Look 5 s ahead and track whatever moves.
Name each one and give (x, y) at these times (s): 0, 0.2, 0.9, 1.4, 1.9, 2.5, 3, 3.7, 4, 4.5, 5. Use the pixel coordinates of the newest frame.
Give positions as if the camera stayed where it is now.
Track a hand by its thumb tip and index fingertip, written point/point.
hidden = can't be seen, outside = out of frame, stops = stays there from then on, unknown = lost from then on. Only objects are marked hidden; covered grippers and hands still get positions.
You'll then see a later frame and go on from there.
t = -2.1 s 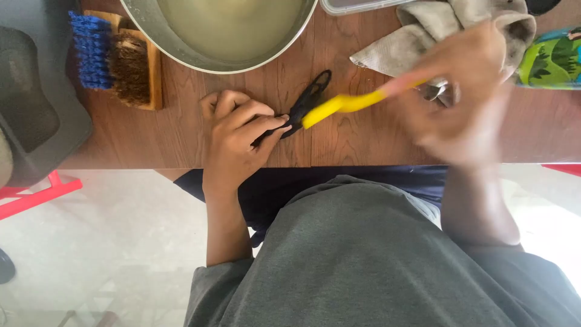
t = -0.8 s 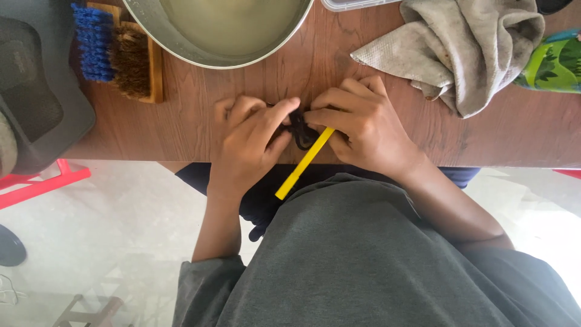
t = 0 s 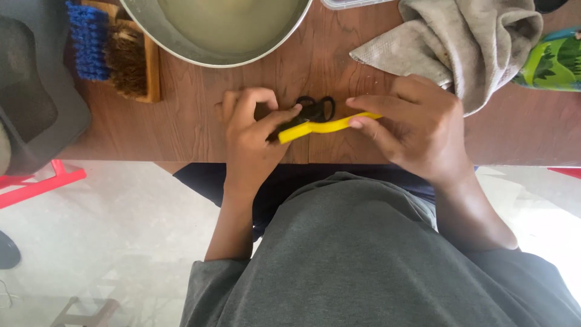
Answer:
yellow-handled small brush: (338, 124) (355, 114) (393, 91) (364, 111) (372, 103) (361, 106) (373, 109) (341, 105) (377, 101) (373, 100) (373, 105)
black shoelace: (307, 112) (306, 110) (302, 114) (302, 110) (304, 111) (301, 108) (303, 107) (304, 100) (302, 109) stops
left hand: (300, 111)/(294, 110) (293, 110)/(292, 115) (292, 108)/(286, 120) (292, 112)/(289, 117) (293, 109)/(287, 120) (290, 111)/(288, 117) (290, 112)/(286, 119) (283, 117)/(287, 119) (296, 113)/(289, 119) (294, 113)/(287, 120) (296, 115)/(285, 123)
right hand: (351, 122)/(355, 100) (371, 110)/(377, 95) (411, 78)/(423, 79) (377, 101)/(385, 94) (387, 91)/(393, 86) (391, 89)/(390, 83) (410, 88)/(403, 89) (348, 93)/(359, 87) (389, 88)/(404, 80) (387, 87)/(407, 82) (385, 90)/(400, 93)

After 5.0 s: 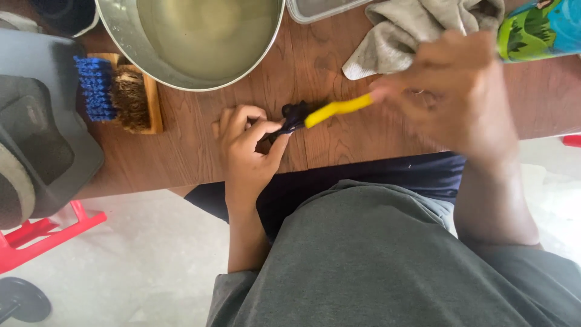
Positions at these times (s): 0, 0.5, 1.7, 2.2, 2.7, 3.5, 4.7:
yellow-handled small brush: (358, 104) (354, 102) (336, 103) (329, 120) (323, 117) (338, 123) (337, 124)
left hand: (289, 125)/(279, 133) (289, 123)/(281, 128) (286, 125)/(276, 129) (279, 130)/(277, 127) (276, 131)/(274, 132) (278, 132)/(276, 132) (280, 120)/(277, 120)
right hand: (366, 88)/(381, 88) (363, 85)/(374, 83) (351, 100)/(355, 83) (340, 114)/(342, 100) (333, 109)/(338, 97) (358, 111)/(359, 101) (351, 116)/(355, 102)

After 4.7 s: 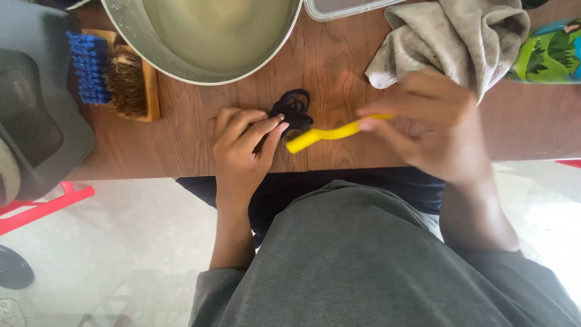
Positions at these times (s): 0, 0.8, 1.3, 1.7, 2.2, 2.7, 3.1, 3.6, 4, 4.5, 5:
yellow-handled small brush: (343, 132) (376, 86) (407, 98) (407, 127) (373, 113) (363, 124) (372, 128) (356, 126) (362, 123) (359, 122) (369, 121)
black shoelace: (290, 113) (292, 113) (306, 118) (311, 128) (304, 130) (308, 124) stops
left hand: (284, 121)/(281, 120) (283, 122)/(280, 128) (288, 128)/(313, 127) (305, 130)/(300, 117) (294, 126)/(300, 116) (291, 122)/(293, 125) stops
right hand: (358, 125)/(364, 111) (384, 73)/(399, 70) (432, 83)/(434, 85) (424, 118)/(440, 101) (383, 110)/(404, 100) (370, 121)/(389, 113) (415, 114)/(396, 112) (363, 121)/(385, 109) (379, 111)/(396, 104) (369, 114)/(391, 107) (379, 114)/(400, 105)

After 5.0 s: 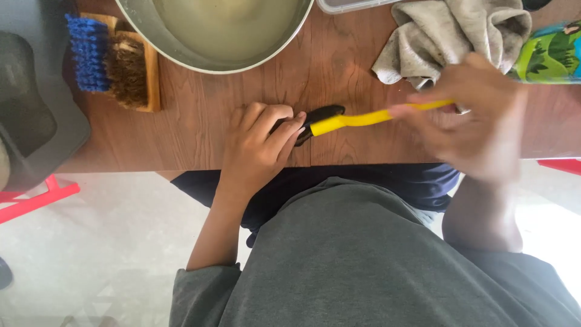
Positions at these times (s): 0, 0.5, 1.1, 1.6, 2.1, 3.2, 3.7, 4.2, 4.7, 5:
yellow-handled small brush: (376, 116) (372, 120) (388, 106) (407, 85) (375, 117) (373, 127) (394, 102) (376, 107) (362, 103) (372, 89)
left hand: (297, 119)/(298, 120) (297, 118)/(294, 127) (296, 122)/(295, 124) (295, 122)/(296, 122) (298, 123)/(295, 125) (317, 125)/(314, 123) (306, 123)/(310, 126) (309, 123)/(308, 132) stops
right hand: (386, 110)/(407, 100) (380, 110)/(396, 107) (409, 80)/(428, 96) (461, 56)/(466, 66) (401, 110)/(396, 105) (373, 116)/(400, 112) (386, 84)/(429, 87) (367, 93)/(405, 90) (352, 91)/(392, 87) (365, 67)/(416, 78)

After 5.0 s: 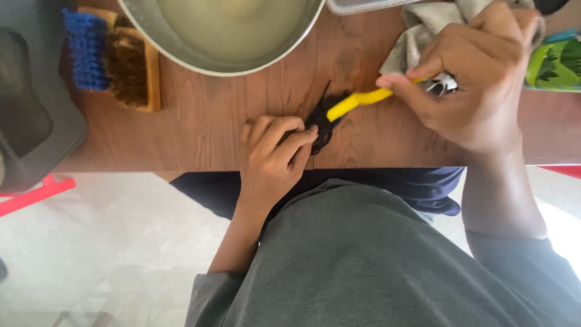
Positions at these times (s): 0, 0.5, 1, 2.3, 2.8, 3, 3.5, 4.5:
yellow-handled small brush: (379, 94) (380, 88) (379, 83) (423, 103) (458, 102) (370, 111) (393, 92) (364, 157)
black shoelace: (321, 122) (322, 117) (321, 127) (333, 130) (337, 125) (335, 128) (331, 131) (337, 136)
left hand: (310, 128)/(313, 135) (311, 128)/(311, 136) (313, 136)/(307, 129) (346, 148)/(324, 118) (323, 136)/(323, 134) (321, 135)/(317, 134) (334, 166)/(314, 115) (347, 159)/(333, 127)
right hand: (374, 72)/(425, 84) (376, 67)/(422, 74) (385, 51)/(406, 75) (443, 97)/(462, 90) (482, 75)/(513, 82) (377, 96)/(408, 100) (386, 140)/(404, 86) (362, 134)/(347, 127)

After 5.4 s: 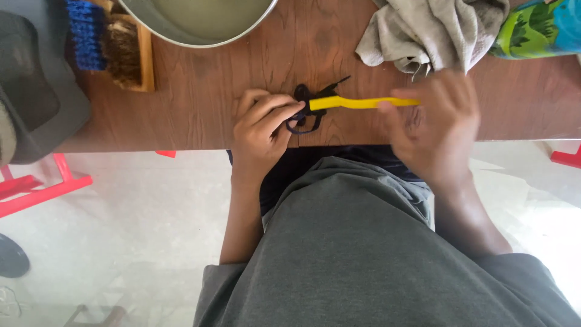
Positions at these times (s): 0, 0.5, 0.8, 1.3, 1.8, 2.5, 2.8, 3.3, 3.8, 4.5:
yellow-handled small brush: (367, 104) (402, 53) (367, 64) (355, 64) stops
black shoelace: (305, 107) (282, 107) (294, 115) (330, 110) (370, 70) (374, 69) (347, 77) (347, 79) (328, 84) (320, 94)
grey-beige cloth: (432, 31) (432, 31) (432, 31) (432, 31) (432, 31) (432, 31) (432, 31) (438, 17) (440, 37) (450, 6)
left hand: (288, 109)/(301, 103) (272, 108)/(270, 94) (267, 102)/(280, 101) (318, 113)/(320, 103) (282, 107)/(290, 104) (248, 101)/(256, 95) (330, 101)/(320, 82) (327, 94)/(331, 86) (308, 89)/(298, 99) (306, 103)/(304, 101)
right hand: (381, 101)/(399, 97) (438, 83)/(432, 72) (390, 99)/(391, 82) (339, 105)/(324, 92) (419, 55)/(404, 66) (394, 77)/(409, 63) (449, 71)/(420, 35) (467, 17)/(468, 27) (512, 21)/(502, 19) (369, 69)/(366, 48)

